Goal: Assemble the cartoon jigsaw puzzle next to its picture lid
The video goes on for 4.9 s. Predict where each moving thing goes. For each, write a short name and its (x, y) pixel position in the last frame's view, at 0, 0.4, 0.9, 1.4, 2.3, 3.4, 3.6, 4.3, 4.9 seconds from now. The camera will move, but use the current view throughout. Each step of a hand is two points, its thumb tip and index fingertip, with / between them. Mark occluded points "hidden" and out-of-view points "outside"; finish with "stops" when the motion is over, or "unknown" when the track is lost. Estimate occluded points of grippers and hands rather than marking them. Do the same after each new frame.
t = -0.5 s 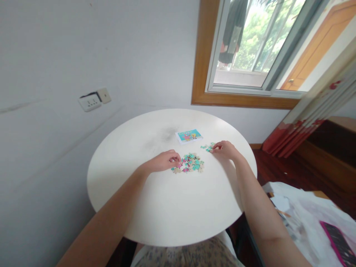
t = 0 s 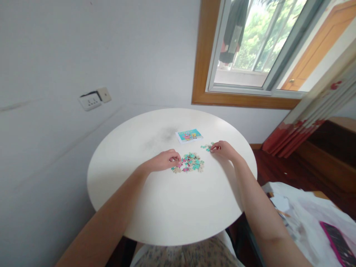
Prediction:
pale green jigsaw piece: hidden hidden hidden hidden (190, 165) (204, 139) (207, 138) (211, 140) (211, 143)
right hand: (212, 151)/(211, 151) (210, 150)/(207, 151) (207, 166)/(202, 164) (203, 167)/(200, 164) (191, 173)/(191, 169) (205, 139)/(205, 143) (208, 137)/(208, 142) (212, 139)/(213, 141) (216, 144)/(213, 142)

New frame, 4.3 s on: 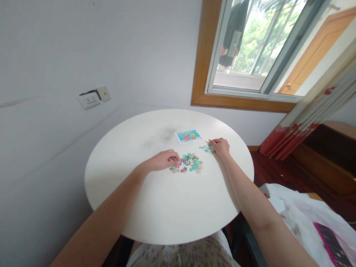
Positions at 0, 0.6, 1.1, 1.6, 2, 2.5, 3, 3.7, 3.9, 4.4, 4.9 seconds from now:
left hand: (179, 164)/(178, 163) (179, 163)/(178, 163) (180, 163)/(178, 163) (179, 163)/(178, 163) (180, 159)/(183, 154) (185, 164)/(191, 158) (183, 161)/(187, 154) (185, 162)/(189, 157) (185, 162)/(189, 158) (177, 161)/(182, 161) (175, 159)/(179, 160)
right hand: (211, 140)/(211, 142) (214, 145)/(211, 143) (211, 145)/(209, 144) (211, 144)/(208, 142) (199, 155)/(193, 154) (197, 156)/(194, 155) (199, 156)/(195, 156) (197, 155)/(192, 156) (198, 155)/(191, 155) (199, 157)/(193, 158) (197, 155)/(191, 153)

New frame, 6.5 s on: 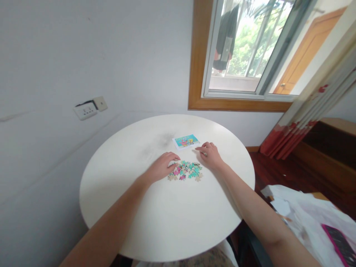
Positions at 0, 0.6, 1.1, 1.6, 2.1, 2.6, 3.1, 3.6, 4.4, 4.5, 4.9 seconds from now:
left hand: (176, 164)/(180, 162) (175, 165)/(181, 161) (176, 165)/(181, 161) (177, 165)/(182, 161) (182, 176)/(185, 163) (182, 176)/(183, 160) (182, 179)/(185, 164) (180, 179)/(181, 162) unknown
right hand: (202, 154)/(196, 150) (192, 163)/(184, 160) (204, 153)/(199, 150) (203, 153)/(197, 150) (197, 165)/(188, 162) (196, 163)/(188, 158) (196, 163)/(189, 159) (194, 166)/(186, 164) (198, 163)/(190, 162) (198, 164)/(191, 164) (194, 165)/(185, 162)

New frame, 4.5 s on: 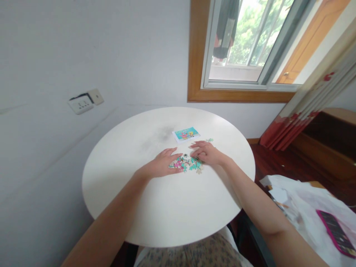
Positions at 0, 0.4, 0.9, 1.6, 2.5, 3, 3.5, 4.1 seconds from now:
teal jigsaw piece with dark spot: hidden (186, 157) (201, 143) stops
right hand: (198, 156)/(191, 156) (194, 157)/(185, 154) (207, 146)/(201, 144) (200, 154)/(197, 151) (203, 154)/(202, 153) (204, 150)/(201, 149) (202, 155)/(200, 155) (204, 154)/(205, 157)

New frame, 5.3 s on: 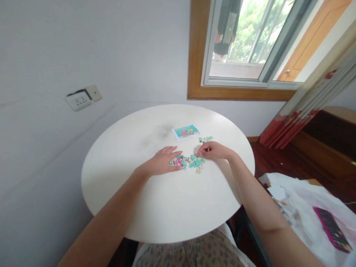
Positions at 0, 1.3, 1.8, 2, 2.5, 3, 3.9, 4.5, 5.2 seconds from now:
teal jigsaw piece: (198, 156) (205, 145) hidden hidden hidden hidden hidden hidden hidden
right hand: (202, 155)/(198, 156) (206, 145)/(208, 145) (203, 150)/(200, 151) (201, 160)/(198, 159) (195, 161)/(193, 159) (193, 157)/(192, 157) (201, 169)/(195, 166) (201, 165)/(196, 165) (202, 170)/(197, 170)

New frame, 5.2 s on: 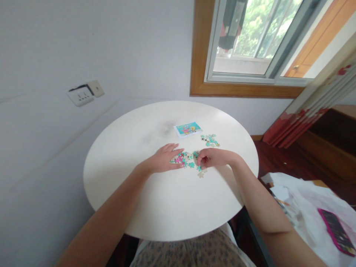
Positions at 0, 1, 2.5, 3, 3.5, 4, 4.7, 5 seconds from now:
teal jigsaw piece: hidden hidden hidden (200, 164) (205, 154) (208, 145) stops
right hand: (204, 168)/(199, 168) (200, 167)/(197, 164) (202, 164)/(197, 164) (203, 167)/(200, 165) (207, 155)/(206, 156) (209, 144)/(209, 146) (208, 164)/(207, 161) (210, 162)/(209, 161)

